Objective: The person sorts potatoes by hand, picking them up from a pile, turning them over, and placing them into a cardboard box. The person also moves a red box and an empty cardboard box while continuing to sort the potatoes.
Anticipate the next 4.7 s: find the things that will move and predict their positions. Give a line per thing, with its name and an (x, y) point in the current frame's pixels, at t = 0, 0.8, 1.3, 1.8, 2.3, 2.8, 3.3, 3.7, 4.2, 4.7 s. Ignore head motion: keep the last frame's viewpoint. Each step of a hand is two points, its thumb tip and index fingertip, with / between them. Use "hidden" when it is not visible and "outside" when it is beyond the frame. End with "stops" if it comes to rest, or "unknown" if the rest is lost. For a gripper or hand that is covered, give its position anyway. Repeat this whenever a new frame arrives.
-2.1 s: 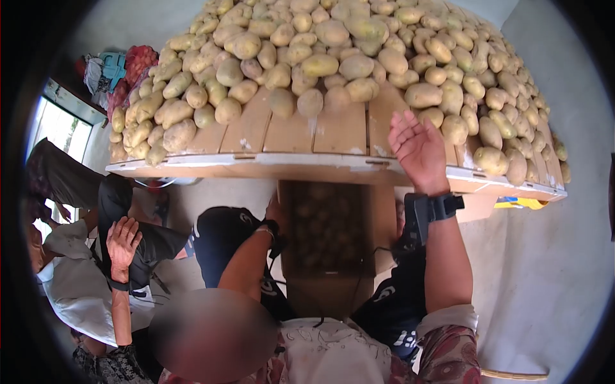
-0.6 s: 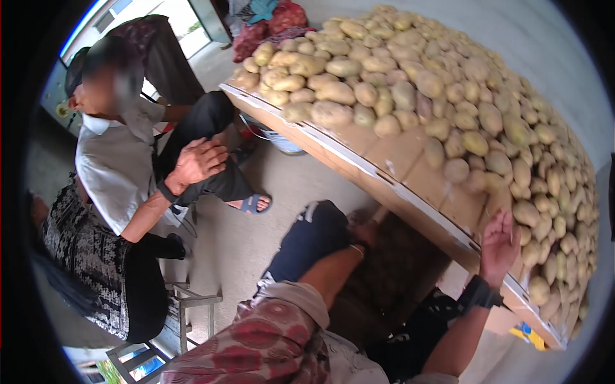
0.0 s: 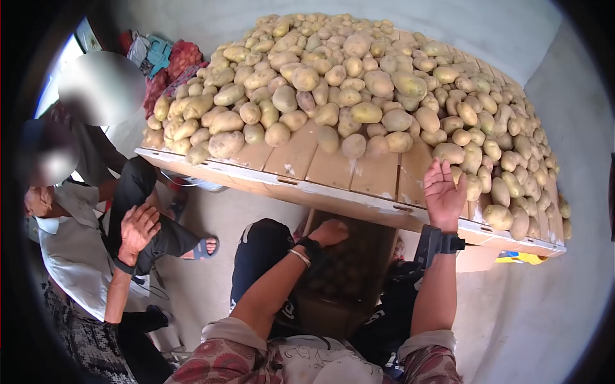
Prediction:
oblong greenish potato: (328, 139) (328, 139) hidden hidden hidden (312, 134) (315, 132) (304, 128) (301, 126) (307, 131)
round tan potato: (354, 146) (354, 146) hidden hidden hidden (384, 154) (389, 144) (389, 148) (371, 131) (390, 143)
left hand: (342, 233)/(341, 229) (323, 122)/(325, 116) (328, 138)/(320, 133) (319, 156)/(313, 141) (328, 169)/(325, 156) (297, 119)/(316, 119) (300, 119)/(315, 122) (287, 121)/(305, 121) (284, 116)/(303, 118) (291, 119)/(310, 120)
right hand: (461, 173)/(444, 161) (395, 132)/(386, 127) (358, 137)/(358, 135) (347, 176)/(356, 165) (329, 188)/(329, 168) (392, 141)/(379, 135) (400, 141)/(375, 130) (401, 138)/(378, 129) (379, 141)/(371, 121) (405, 133)/(381, 122)

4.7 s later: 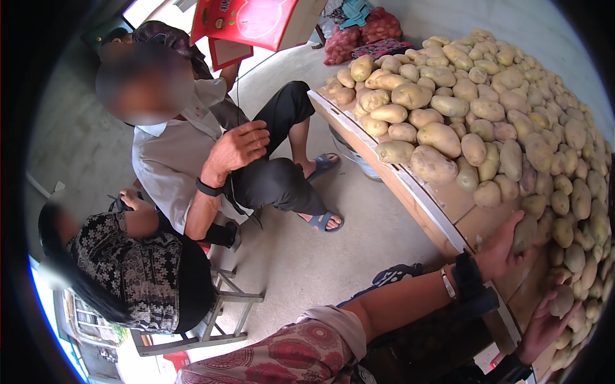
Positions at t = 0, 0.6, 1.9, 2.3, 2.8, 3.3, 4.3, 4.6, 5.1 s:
oblong greenish potato: (524, 234) (537, 246) (549, 271) (547, 273) (545, 284) (544, 285) (537, 271) (538, 268) (540, 287)
round tan potato: (561, 301) (571, 293) (553, 321) (556, 316) (554, 317) (556, 311) (552, 311) (553, 300) (551, 297)
left hand: (521, 211)/(533, 226) (540, 222)/(545, 237) (550, 244)/(561, 263) (547, 250)/(555, 267) (549, 266)/(554, 280) (549, 267)/(557, 277) (543, 251)/(548, 266) (545, 252)/(547, 257) (551, 278)/(550, 281)
right hand: (574, 305)/(571, 276) (575, 313)/(577, 278) (573, 313)/(572, 303) (572, 311)/(571, 297) (569, 312)/(569, 300) (572, 311)/(570, 292) (573, 316)/(570, 299) (564, 317)/(568, 294) (568, 302)/(559, 286)

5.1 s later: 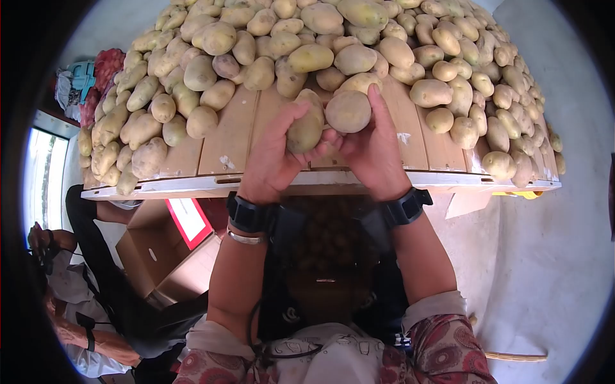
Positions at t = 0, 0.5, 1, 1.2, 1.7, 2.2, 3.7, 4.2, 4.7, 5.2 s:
oblong greenish potato: (305, 123) (307, 125) (301, 119) (273, 107) (272, 108) (301, 110) (282, 120) stops
round tan potato: (348, 111) (351, 118) (350, 117) (365, 117) (375, 121) (355, 115) (348, 140) stops
left hand: (298, 102)/(317, 102) (290, 97)/(323, 100) (278, 98)/(312, 97) (245, 94)/(281, 88) (240, 89)/(287, 80) (268, 95)/(297, 95) (289, 119)/(285, 98) (288, 112)/(283, 91) (196, 225)/(177, 156) (211, 271)/(177, 210)
right hand: (376, 89)/(341, 93) (373, 93)/(349, 93) (379, 95)/(353, 95) (392, 95)/(361, 93) (398, 93)/(357, 91) (382, 94)/(346, 88) (350, 131)/(347, 119) (538, 137)/(526, 110) unknown

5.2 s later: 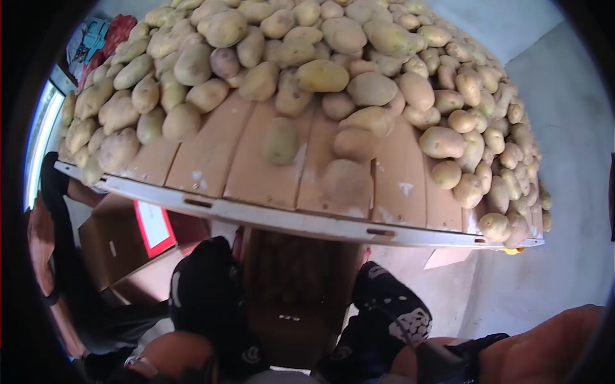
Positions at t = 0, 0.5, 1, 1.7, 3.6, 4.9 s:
oblong greenish potato: (281, 141) (281, 141) (281, 141) (281, 141) (281, 141) (277, 129)
round tan potato: (346, 182) (346, 182) (346, 182) (346, 182) (346, 182) (423, 182)

